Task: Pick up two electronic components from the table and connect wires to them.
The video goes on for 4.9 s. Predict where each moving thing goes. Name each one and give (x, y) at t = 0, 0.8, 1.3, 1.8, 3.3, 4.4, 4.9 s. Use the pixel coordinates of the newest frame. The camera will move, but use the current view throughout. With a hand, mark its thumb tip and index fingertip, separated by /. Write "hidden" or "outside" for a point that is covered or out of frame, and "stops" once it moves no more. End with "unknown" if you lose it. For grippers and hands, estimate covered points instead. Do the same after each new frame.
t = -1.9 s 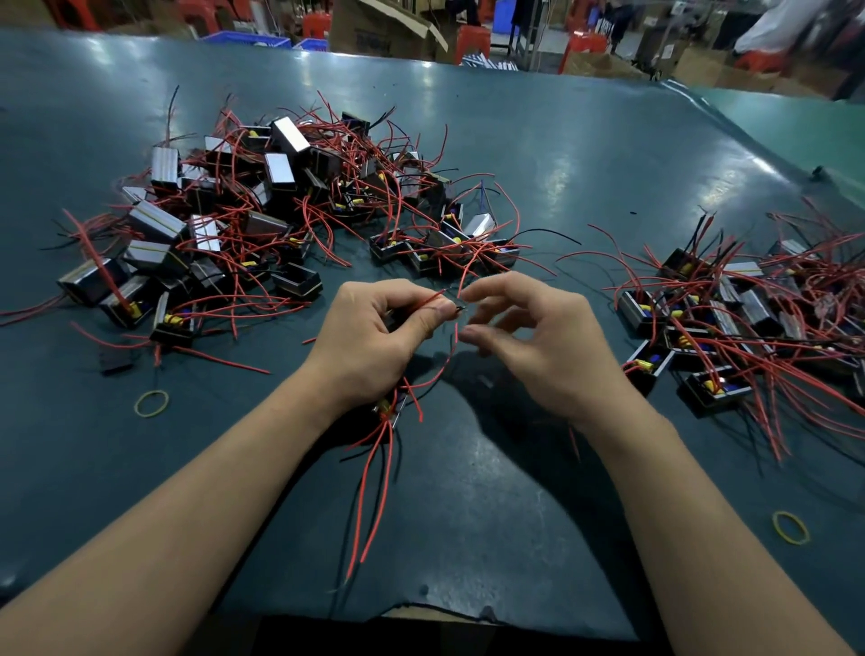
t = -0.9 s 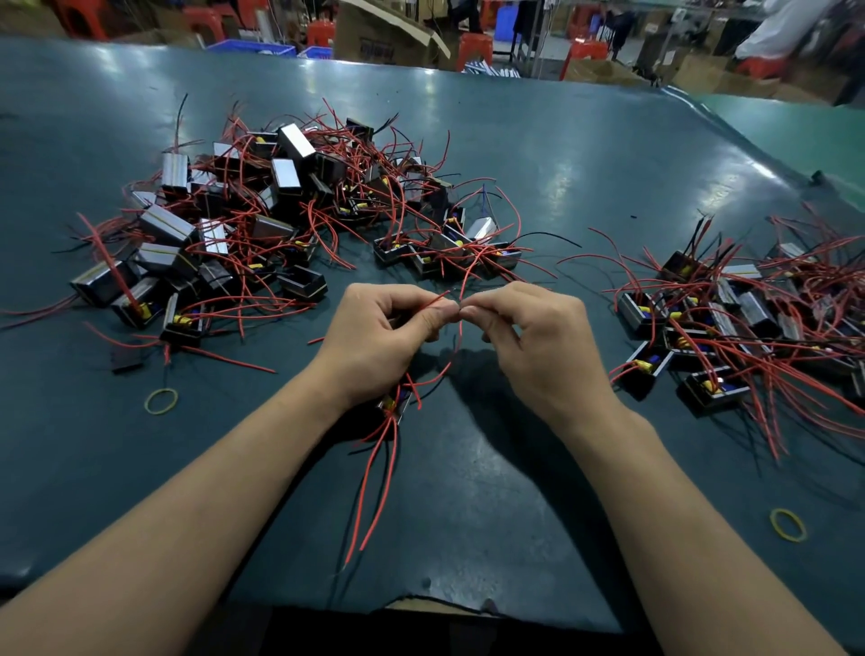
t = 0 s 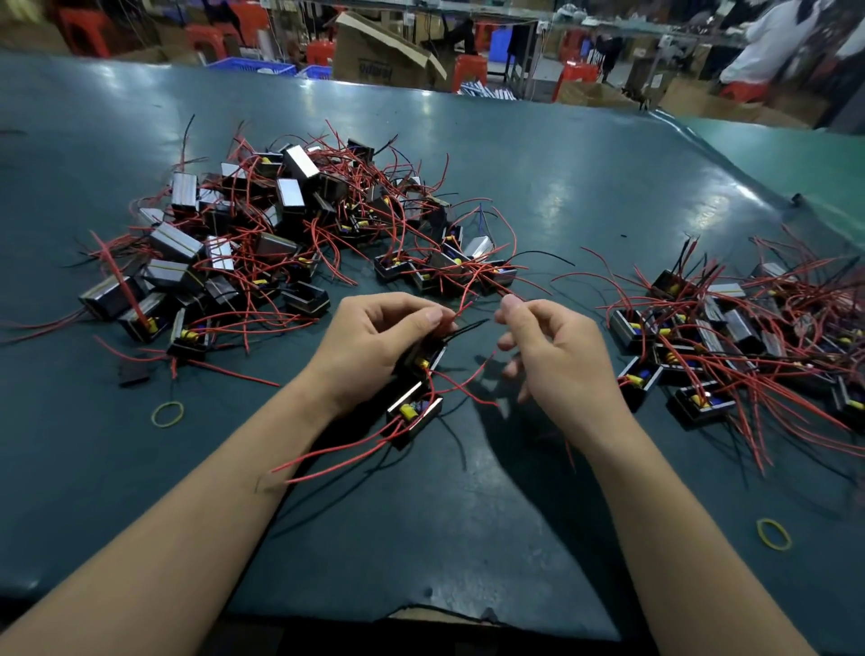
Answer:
black electronic component with red wires: (415, 413) (406, 420) stops
black electronic component with red wires: (423, 357) (407, 366) (411, 375) (415, 383) hidden hidden hidden
left hand: (437, 317)/(449, 318) (449, 327)/(453, 315) (456, 336)/(459, 328) (438, 314)/(440, 314) (465, 326)/(464, 319) (453, 322)/(464, 316) (454, 324)/(463, 316)
right hand: (505, 298)/(491, 331) (469, 344)/(465, 342) (476, 321)/(466, 327) (513, 289)/(510, 308) (474, 311)/(475, 309) (474, 324)/(472, 324) (474, 321)/(471, 321)

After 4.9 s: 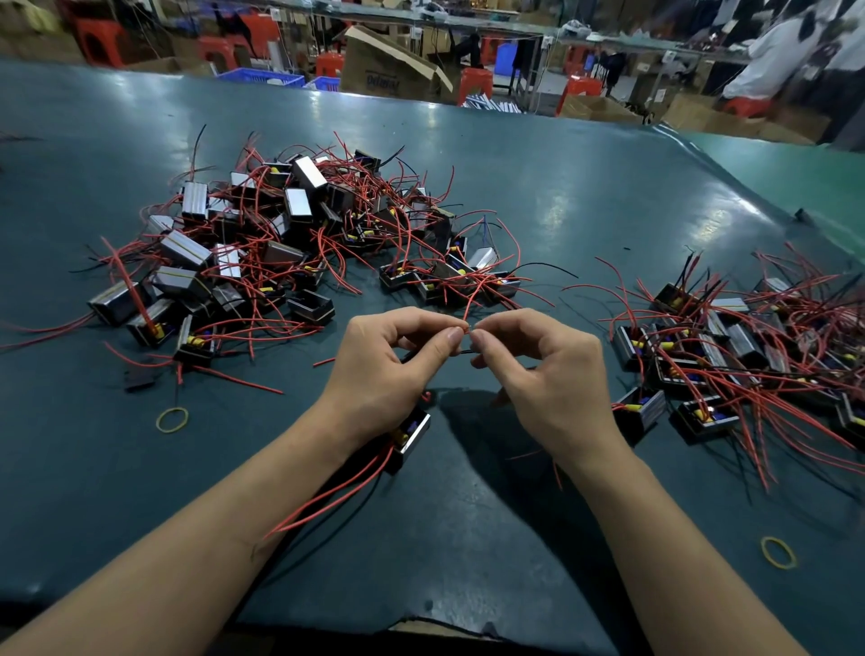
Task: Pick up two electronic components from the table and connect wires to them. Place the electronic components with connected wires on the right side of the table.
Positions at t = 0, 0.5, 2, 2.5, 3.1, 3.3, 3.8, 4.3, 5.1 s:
black electronic component with red wires: (409, 436) (406, 440) (404, 439) (405, 436) (405, 433) (419, 427) (430, 407) (641, 411) (668, 384)
left hand: (457, 334)/(466, 326) (458, 342)/(469, 338) (450, 344)/(463, 341) (452, 348)/(463, 339) (455, 347)/(464, 339) (468, 342)/(474, 333) (343, 276)/(369, 280) (298, 266)/(359, 281) (446, 293)/(436, 254)
right hand: (476, 332)/(474, 332) (471, 337)/(471, 337) (472, 346)/(472, 340) (474, 340)/(477, 359) (472, 355)/(489, 363) (484, 352)/(498, 349) (508, 275)/(485, 289) (533, 344)/(529, 322) (559, 361)/(532, 366)

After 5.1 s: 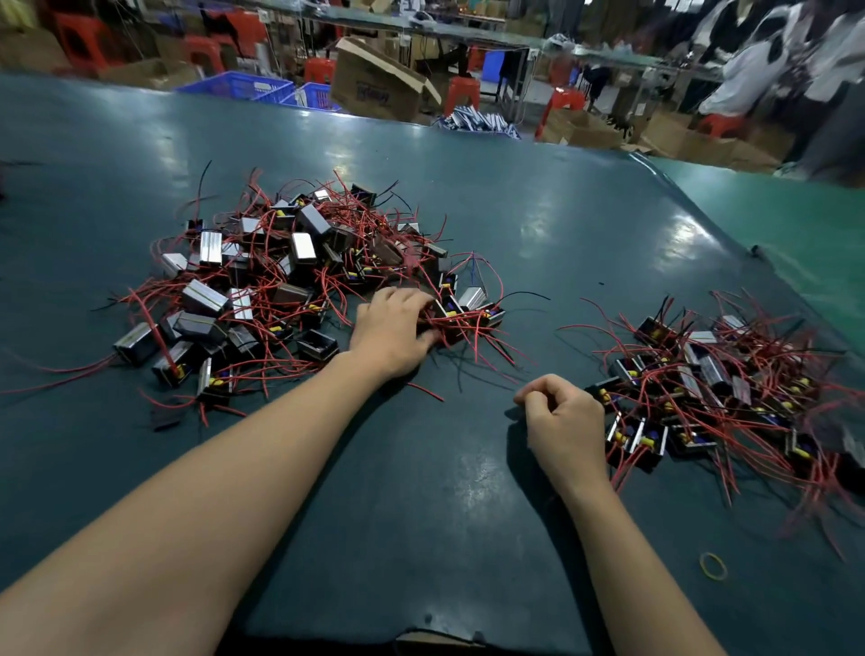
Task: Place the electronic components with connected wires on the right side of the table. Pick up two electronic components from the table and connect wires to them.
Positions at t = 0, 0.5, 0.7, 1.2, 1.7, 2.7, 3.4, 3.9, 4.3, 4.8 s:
black electronic component with red wires: hidden hidden hidden hidden (404, 413) (370, 392) (419, 431) (398, 436) (400, 434) (390, 428)
black electronic component with red wires: hidden hidden hidden hidden (418, 418) (385, 393) (443, 429) (426, 424) (428, 425) (447, 420)
left hand: (437, 331)/(428, 294) (408, 341)/(385, 316) (410, 346)/(390, 332) (399, 294)/(372, 254) (437, 431)/(419, 374) (407, 382)/(387, 361) (428, 404)/(428, 402) (414, 390)/(416, 391) (412, 390)/(414, 390) (365, 378)/(374, 352)
right hand: (536, 399)/(513, 404) (534, 399)/(510, 404) (534, 399)/(511, 404) (535, 396)/(512, 404) (465, 420)/(458, 402) (453, 347)/(426, 339) (491, 373)/(492, 392) (441, 404)/(443, 383) (447, 389)/(451, 389) (459, 376)/(454, 373)

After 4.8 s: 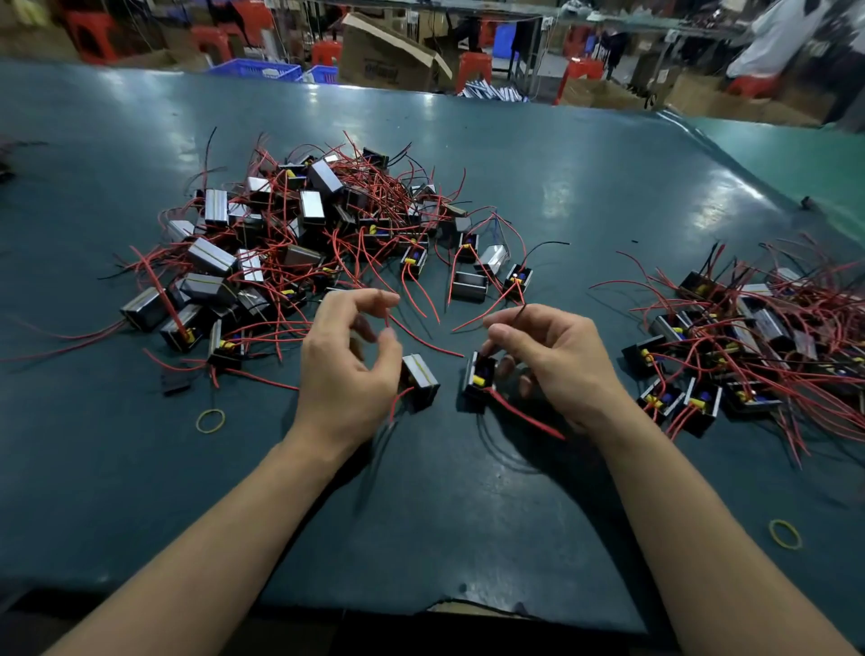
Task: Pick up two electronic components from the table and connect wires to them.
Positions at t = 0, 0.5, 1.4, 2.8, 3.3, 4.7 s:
black electronic component with red wires: (419, 381) (419, 381) (476, 424) (472, 437) (462, 442) (474, 441)
black electronic component with red wires: (478, 379) (486, 384) (482, 380) (461, 383) (447, 390) (447, 389)
left hand: (388, 333)/(397, 304) (386, 343)/(407, 315) (483, 331)/(499, 326) (497, 337)/(493, 326) (492, 345)/(492, 337) (485, 338)/(485, 340)
right hand: (490, 331)/(485, 327) (520, 311)/(511, 318) (518, 319)/(518, 319) (511, 322)/(518, 327) (488, 355)/(487, 320) (512, 319)/(519, 322)

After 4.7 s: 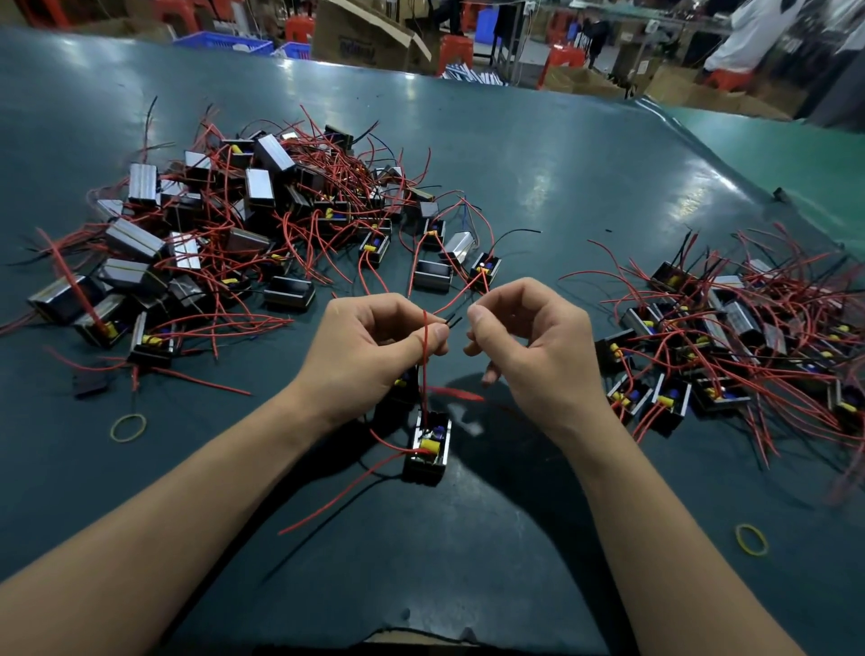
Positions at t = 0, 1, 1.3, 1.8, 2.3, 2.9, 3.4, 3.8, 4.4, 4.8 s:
black electronic component with red wires: (428, 446) (422, 461) (417, 455) (410, 467) (411, 454) (405, 462) (413, 452) (408, 448) (409, 449) (419, 424)
black electronic component with red wires: (401, 390) (403, 391) (393, 389) (382, 399) (388, 391) (380, 389) (398, 395) (394, 396) (402, 389) (432, 369)
left hand: (442, 333)/(442, 335) (446, 349)/(446, 352) (440, 343)/(441, 346) (441, 354)/(445, 354) (443, 343)/(446, 344) (442, 349)/(446, 352) (389, 340)/(425, 315) (394, 331)/(393, 345) (403, 339)/(423, 347) (407, 323)/(423, 315)
right hand: (471, 312)/(478, 317) (461, 318)/(472, 357) (469, 327)/(480, 313) (463, 338)/(459, 343) (451, 317)/(456, 348) (455, 324)/(460, 358) (482, 311)/(467, 336) (445, 368)/(426, 357) (419, 321)/(419, 326) (468, 312)/(472, 309)

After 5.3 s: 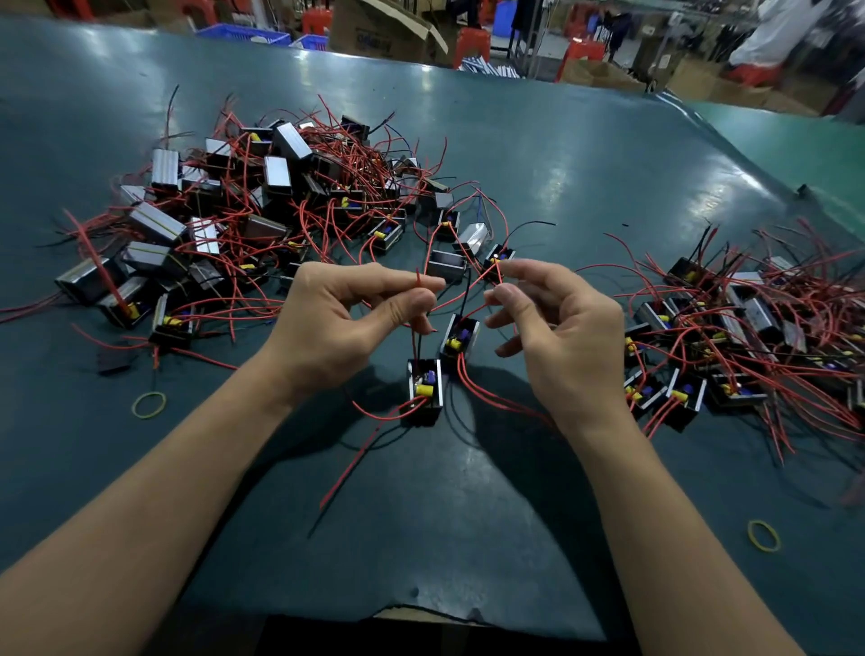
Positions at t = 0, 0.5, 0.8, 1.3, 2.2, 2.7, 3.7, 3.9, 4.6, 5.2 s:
black electronic component with red wires: (424, 391) (437, 404) (435, 403) (428, 405) (430, 418) (424, 419) (423, 416) (421, 418) (420, 418) (415, 425)
black electronic component with red wires: (458, 338) (439, 349) (441, 357) (430, 360) (435, 376) (428, 375) (420, 366) (426, 372) (416, 354) (413, 356)
left hand: (430, 295)/(437, 264) (449, 308)/(449, 283) (454, 313)/(461, 298) (445, 310)/(446, 303) (453, 317)/(454, 313) (445, 322)/(448, 315) (451, 316)/(456, 315) (447, 316)/(449, 318) (442, 322)/(444, 326) (440, 335)/(439, 342)
right hand: (500, 287)/(501, 265) (469, 301)/(467, 300) (471, 302)/(468, 303) (456, 313)/(464, 312) (506, 284)/(504, 306) (468, 303)/(476, 312) (475, 303)/(476, 308) (481, 294)/(481, 301) (478, 295)/(479, 303) (471, 302)/(465, 298)

